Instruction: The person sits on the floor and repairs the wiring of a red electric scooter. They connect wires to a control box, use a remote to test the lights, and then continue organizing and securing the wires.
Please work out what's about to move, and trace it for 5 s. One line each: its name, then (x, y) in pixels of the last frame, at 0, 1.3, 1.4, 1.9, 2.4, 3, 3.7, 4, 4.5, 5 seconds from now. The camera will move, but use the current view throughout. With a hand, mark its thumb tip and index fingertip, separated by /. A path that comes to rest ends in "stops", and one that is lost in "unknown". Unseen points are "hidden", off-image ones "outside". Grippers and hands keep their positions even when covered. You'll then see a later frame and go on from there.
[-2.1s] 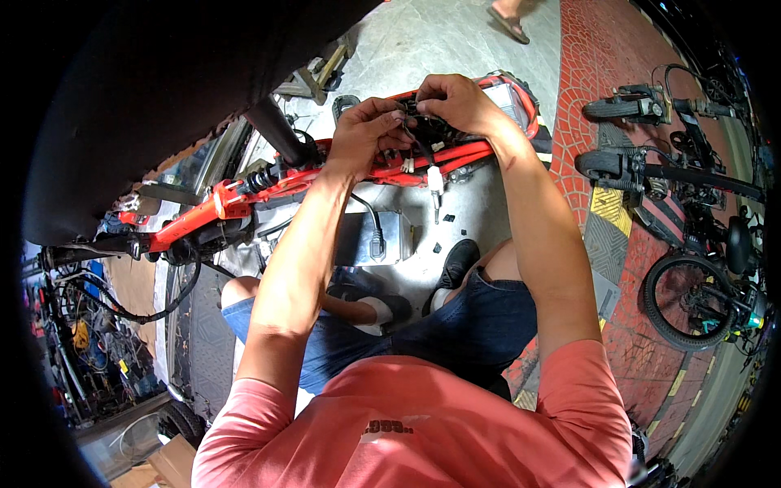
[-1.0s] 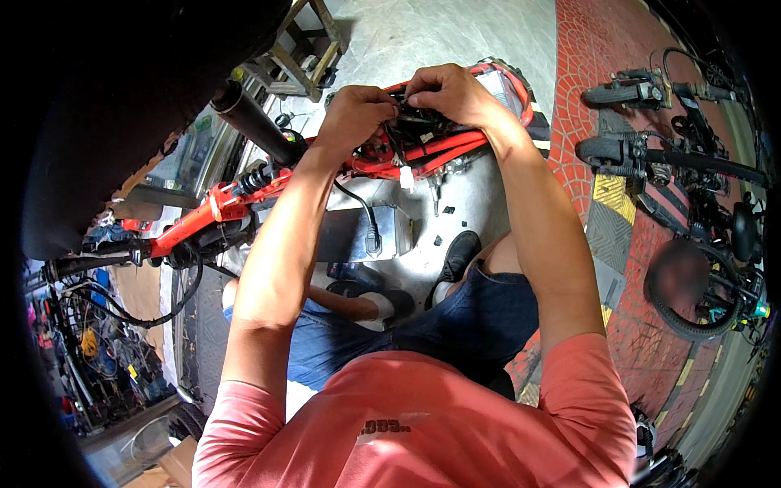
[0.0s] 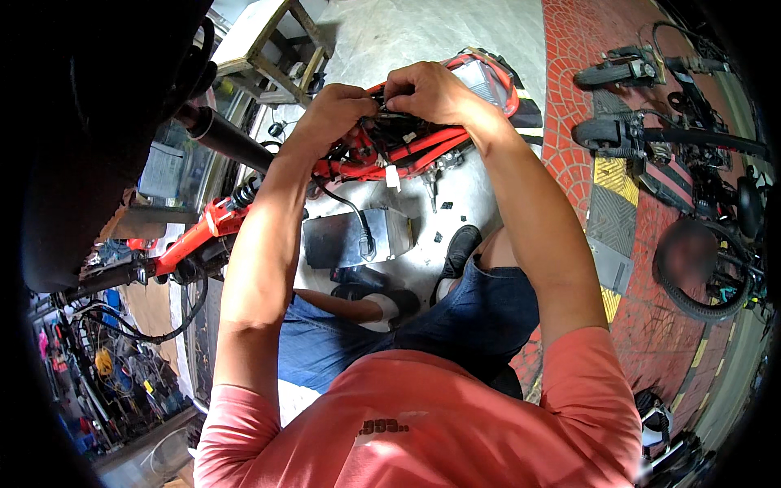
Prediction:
left hand: (374, 107)/(377, 112) (372, 110)/(375, 113) (370, 115)/(371, 121) (368, 114)/(372, 123) (369, 118)/(373, 124) (367, 116)/(369, 123) (368, 103)/(363, 110) (367, 100)/(359, 112) stops

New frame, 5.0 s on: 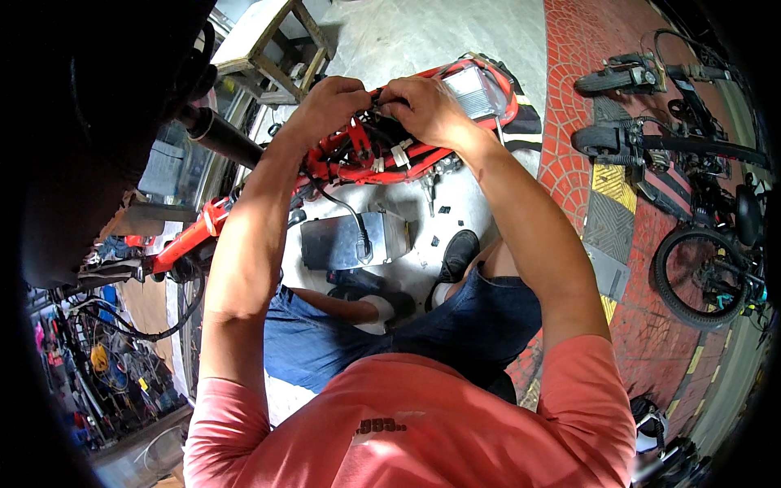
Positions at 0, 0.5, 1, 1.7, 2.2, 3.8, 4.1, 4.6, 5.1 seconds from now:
black wire bundle with white connector: (378, 111) (381, 106) (382, 111) (383, 111) (410, 103) (381, 112) (387, 110) (384, 109) (390, 128)
left hand: (365, 100)/(357, 112) (369, 98)/(365, 105) (369, 103)/(367, 111) (378, 103)/(378, 111) (401, 110)/(400, 103) (355, 135)/(362, 117) (367, 119)/(370, 109) (359, 109)/(367, 102) (367, 127)/(361, 122)
right hand: (391, 110)/(389, 103) (394, 108)/(395, 98) (393, 110)/(397, 100) (394, 111)/(396, 99) (417, 98)/(419, 99) (400, 101)/(397, 91) (408, 95)/(404, 88) (410, 95)/(402, 86) (404, 107)/(398, 97)

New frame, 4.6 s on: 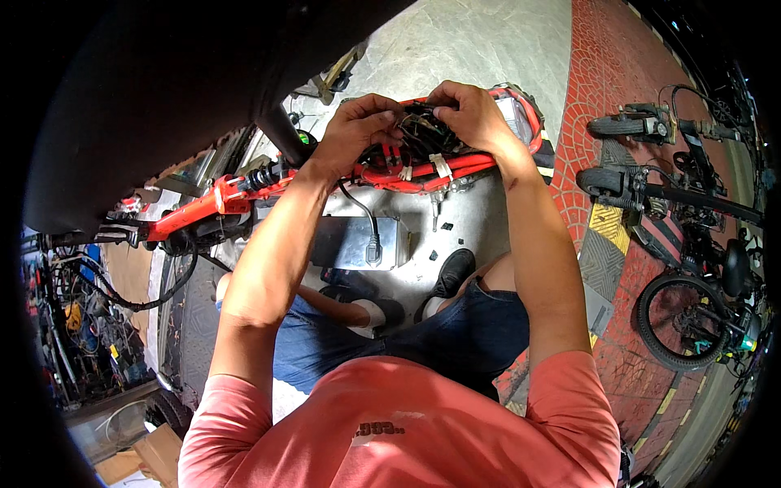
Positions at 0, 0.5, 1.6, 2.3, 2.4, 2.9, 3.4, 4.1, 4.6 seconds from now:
black wire bundle with white connector: (416, 120) (417, 139) (412, 124) (406, 121) (408, 121) (415, 120) (417, 116) (419, 123) (412, 125)
left hand: (393, 115)/(402, 110) (397, 134)/(391, 128) (402, 138)/(400, 134) (388, 130)/(392, 123) (391, 128)/(395, 123) (405, 128)/(396, 122) (402, 130)/(393, 126) (402, 122)/(401, 116) (397, 124)/(397, 118)
right hand: (443, 112)/(435, 101) (434, 121)/(429, 110) (430, 116)/(425, 107) (427, 116)/(420, 108) (427, 117)/(419, 108) (428, 118)/(427, 108) (430, 127)/(423, 120) (427, 127)/(421, 119) (424, 131)/(424, 122)

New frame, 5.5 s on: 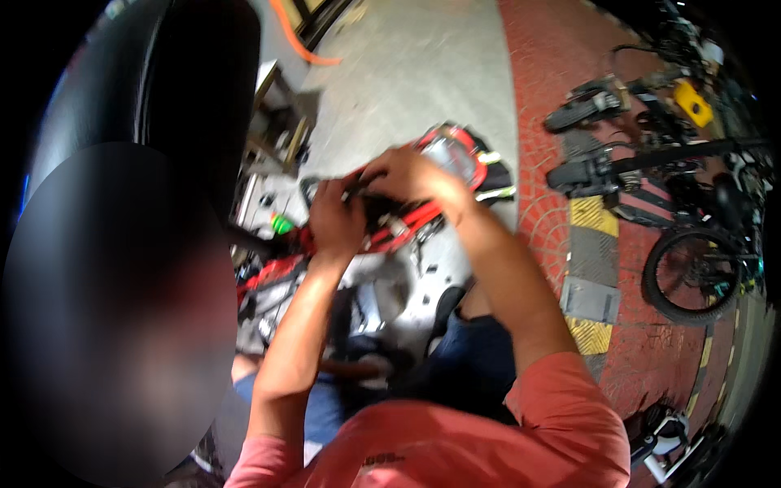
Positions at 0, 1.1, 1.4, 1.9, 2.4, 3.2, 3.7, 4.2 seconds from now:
left hand: (350, 193)/(348, 184) (352, 184)/(359, 186) (354, 181)/(356, 188) (344, 178)/(342, 189) (345, 176)/(347, 183) (354, 178)/(355, 184) stops

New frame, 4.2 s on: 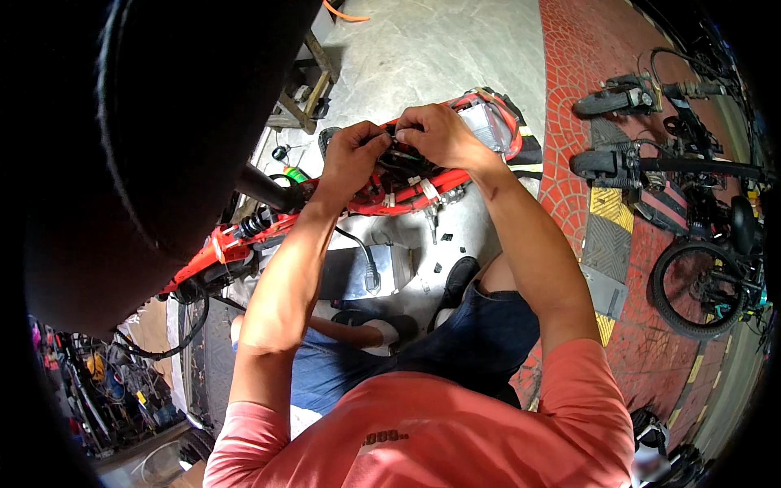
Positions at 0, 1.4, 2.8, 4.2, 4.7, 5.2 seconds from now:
right hand: (402, 135)/(403, 131) (407, 141)/(408, 133) (408, 139)/(408, 131) (390, 150)/(391, 135) (405, 145)/(409, 141) (415, 146)/(414, 138)

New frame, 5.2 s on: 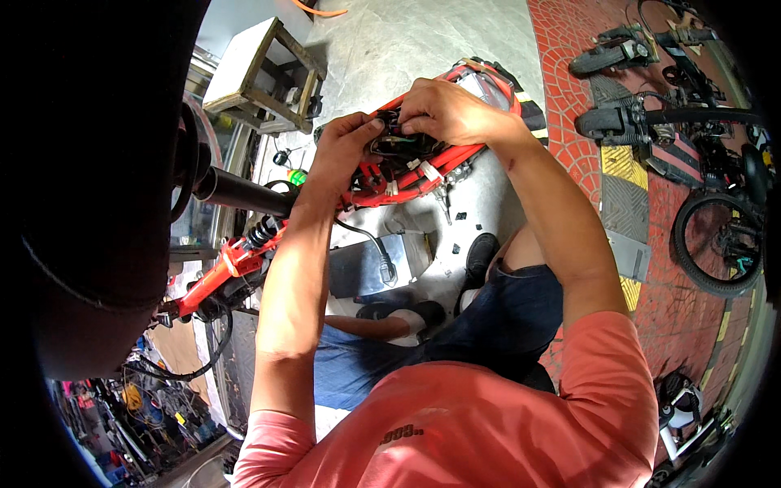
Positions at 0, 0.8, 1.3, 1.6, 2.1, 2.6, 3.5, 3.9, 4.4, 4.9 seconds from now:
left hand: (380, 121)/(386, 128) (390, 118)/(389, 122) (386, 103)/(390, 110) (380, 102)/(383, 106) (357, 98)/(362, 102) (372, 96)/(378, 105) (346, 90)/(341, 98) (378, 102)/(377, 104) (387, 107)/(384, 116) (330, 95)/(333, 107)
right hand: (410, 128)/(408, 121) (407, 128)/(403, 119) (406, 122)/(405, 112) (403, 120)/(403, 110) (404, 121)/(402, 113) (402, 115)/(400, 107) (403, 117)/(402, 109) (406, 120)/(405, 110) (404, 123)/(407, 111) (389, 127)/(390, 116)

